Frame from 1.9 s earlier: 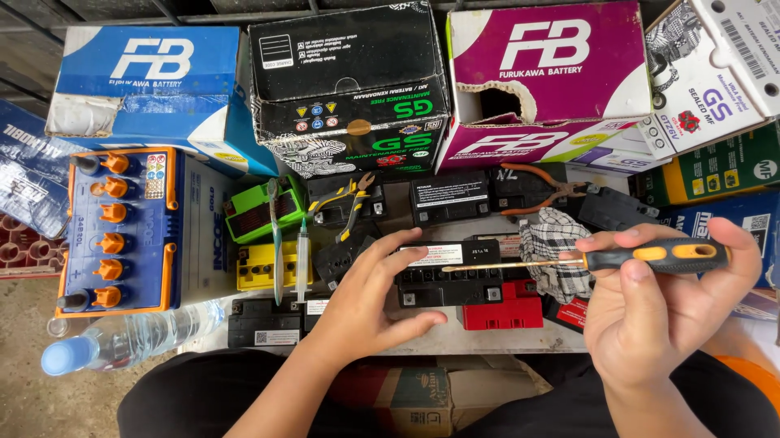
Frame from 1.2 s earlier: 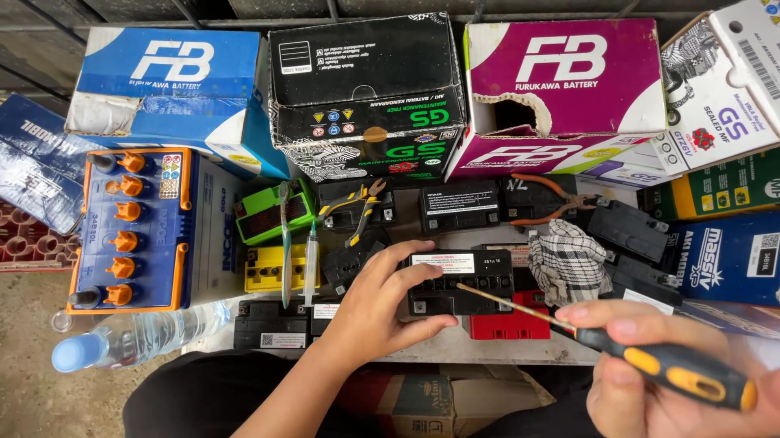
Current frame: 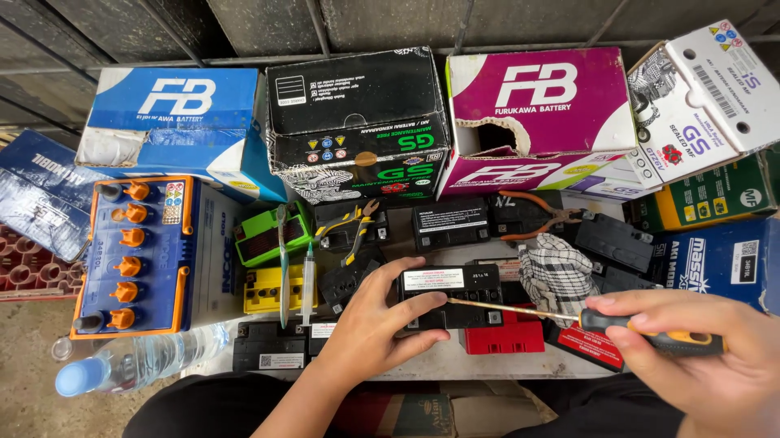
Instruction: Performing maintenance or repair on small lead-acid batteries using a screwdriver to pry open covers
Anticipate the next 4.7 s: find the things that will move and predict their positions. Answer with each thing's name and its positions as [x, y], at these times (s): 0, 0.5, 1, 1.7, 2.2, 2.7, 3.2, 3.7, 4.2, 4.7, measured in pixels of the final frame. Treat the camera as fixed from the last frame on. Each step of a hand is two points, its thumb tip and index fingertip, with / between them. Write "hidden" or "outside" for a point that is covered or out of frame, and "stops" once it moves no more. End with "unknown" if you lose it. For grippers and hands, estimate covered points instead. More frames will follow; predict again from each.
right hand: [615, 330]/[640, 322] [596, 338]/[590, 304] [590, 329]/[570, 294] [601, 340]/[586, 307] [595, 330]/[586, 305] [602, 338]/[592, 311] [612, 340]/[600, 310] [618, 344]/[606, 307] [601, 332]/[591, 306] [606, 332]/[597, 302]

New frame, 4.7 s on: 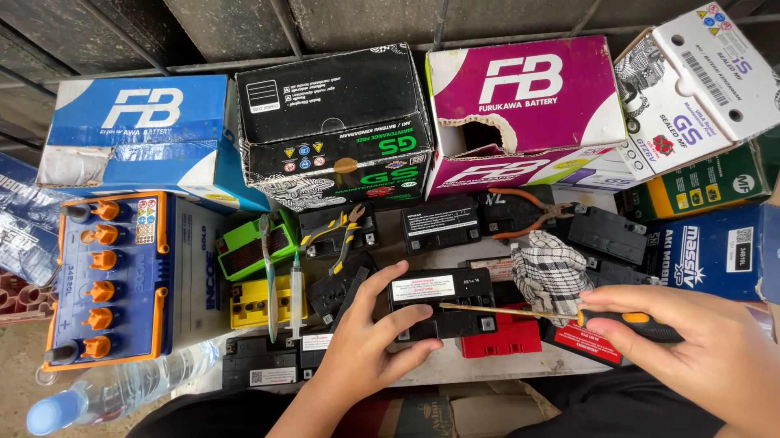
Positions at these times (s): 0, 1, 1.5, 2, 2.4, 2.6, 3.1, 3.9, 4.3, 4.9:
screwdriver with black and orange handle: [573, 318] [561, 314] [549, 300] [543, 294] [539, 294] [540, 292] [533, 284] [528, 290] [527, 292] [531, 287]
left hand: [436, 344]/[426, 311] [437, 344]/[426, 311] [439, 351]/[428, 307] [425, 332]/[431, 305] [423, 315]/[428, 308] [424, 315]/[426, 309] [335, 287]/[337, 277] [309, 299]/[316, 280] [312, 297]/[320, 283] [314, 298]/[325, 287]
right hand: [600, 327]/[590, 296] [589, 328]/[579, 295] [577, 310]/[560, 280] [572, 294]/[551, 266] [572, 292]/[554, 263] [573, 292]/[553, 262] [570, 287]/[550, 258] [562, 293]/[543, 264] [561, 295]/[543, 264] [567, 294]/[550, 268]

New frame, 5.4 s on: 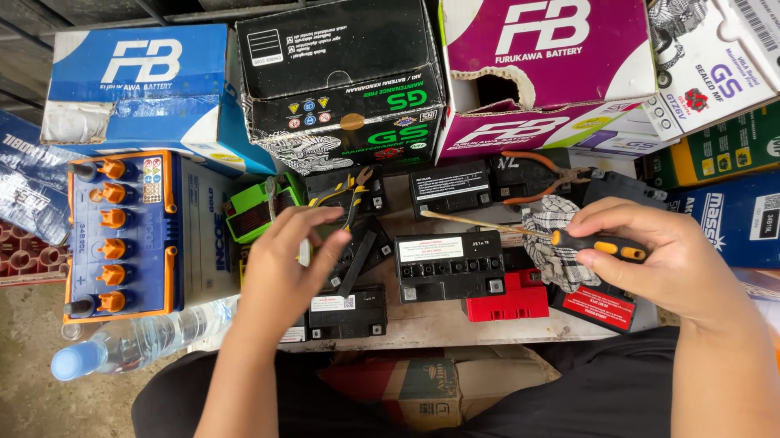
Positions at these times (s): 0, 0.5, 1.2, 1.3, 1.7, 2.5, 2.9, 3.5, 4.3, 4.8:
screwdriver with black and orange handle: [544, 236] [580, 206] [600, 234] [602, 235] [607, 241] [616, 262] [603, 268] [601, 241] [597, 230] [574, 215]
left hand: [346, 237]/[339, 212] [442, 310]/[422, 237] [442, 308]/[420, 239] [442, 308]/[420, 240] [444, 304]/[431, 256] [446, 303]/[446, 267] [448, 303]/[450, 271] stops
right hand: [584, 261]/[573, 233] [642, 221]/[671, 147] [662, 227]/[693, 188] [664, 229]/[699, 187] [672, 242]/[718, 175] [683, 271]/[737, 220] [664, 284]/[719, 240] [662, 232]/[689, 191] [659, 214]/[678, 177] [628, 187]/[628, 164]

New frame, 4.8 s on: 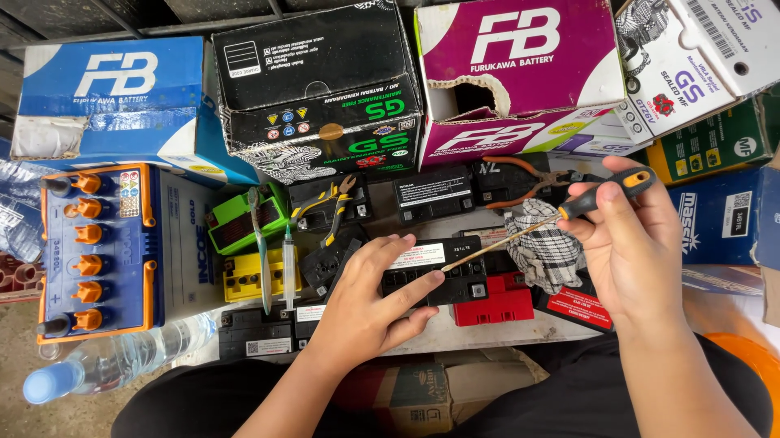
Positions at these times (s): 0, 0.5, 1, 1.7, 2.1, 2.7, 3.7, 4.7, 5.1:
screwdriver with black and orange handle: [556, 217] [557, 217] [565, 220] [546, 218] [542, 214] [523, 229] [534, 220] [537, 219] [548, 217]
left hand: [435, 307]/[435, 276] [434, 307]/[434, 276] [433, 306]/[432, 276] [434, 308]/[432, 276] [433, 312]/[432, 274] [419, 303]/[415, 292] [315, 260]/[311, 254] [307, 278]/[314, 267] [310, 249]/[310, 226]
right hand: [606, 188]/[605, 165] [608, 191]/[610, 166] [621, 195]/[629, 166] [593, 189]/[595, 171] [589, 184]/[585, 172] [568, 197]/[564, 181] [582, 190]/[580, 175] [586, 190]/[587, 173] [601, 188]/[600, 169]

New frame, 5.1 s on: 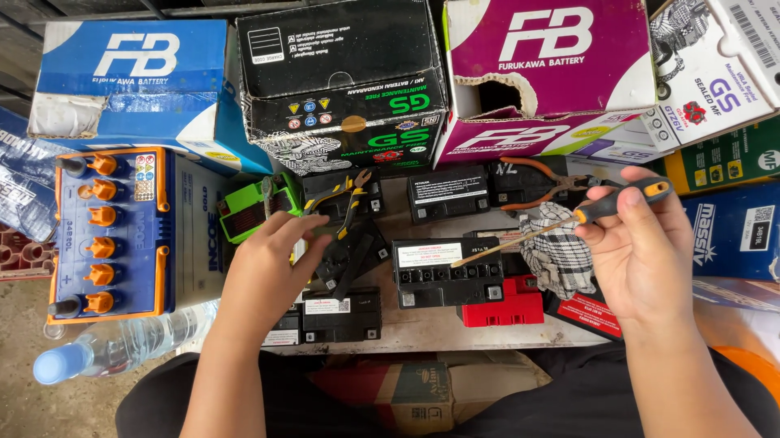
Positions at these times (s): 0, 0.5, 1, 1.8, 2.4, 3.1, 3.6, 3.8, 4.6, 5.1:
screwdriver with black and orange handle: [568, 221] [612, 235] [620, 284] [607, 318] [602, 232] [628, 270] [620, 304] [619, 302] [617, 308] [573, 356]
left hand: [324, 241]/[326, 218] [444, 328]/[431, 259] [448, 313]/[439, 259] [450, 316]/[443, 261] [449, 313]/[445, 260] [449, 314]/[445, 260] [451, 315]/[442, 257] [451, 313]/[445, 259] stops
right hand: [626, 195]/[626, 175] [680, 215]/[696, 178] [693, 306]/[747, 254] [663, 352]/[729, 320] [671, 209]/[685, 184] [709, 280]/[752, 232] [691, 341]/[759, 290] [688, 337]/[760, 287] [680, 339]/[749, 300] [588, 418]/[608, 374]

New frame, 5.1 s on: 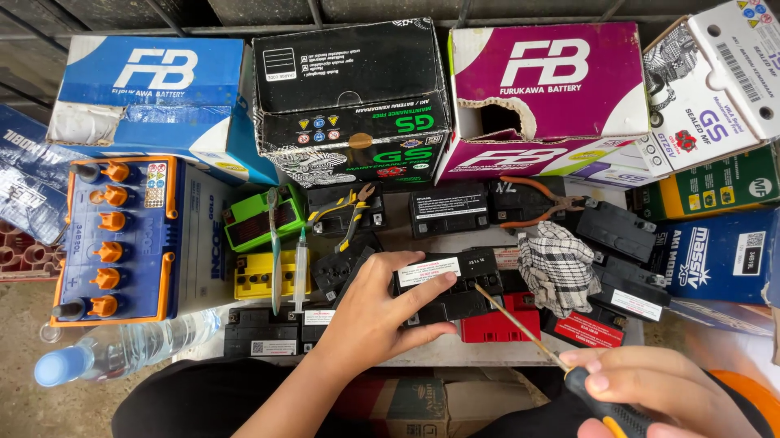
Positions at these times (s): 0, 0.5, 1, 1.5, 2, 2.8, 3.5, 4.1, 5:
screwdriver with black and orange handle: [569, 372] [609, 296] [615, 297] [615, 286] [649, 263] [585, 277] [592, 277] [594, 270] [586, 269]
black battery with white label and exposed cell holes: [448, 286] [446, 286] [446, 288] [445, 285] [442, 287] [432, 287] [425, 289] stops
left hand: [451, 330]/[448, 276] [450, 329]/[447, 276] [449, 332]/[445, 277] [449, 327]/[441, 269] [446, 328]/[433, 266] [441, 334]/[427, 264] [494, 407]/[501, 390] [472, 351]/[477, 320] [469, 362]/[499, 341]
right hand: [583, 435]/[603, 391] [672, 297]/[725, 284] [679, 300]/[726, 284] [681, 285]/[722, 270] [734, 247]/[753, 237] [565, 238]/[563, 213] [580, 225]/[576, 207] [572, 227]/[570, 208] [565, 227]/[564, 206]

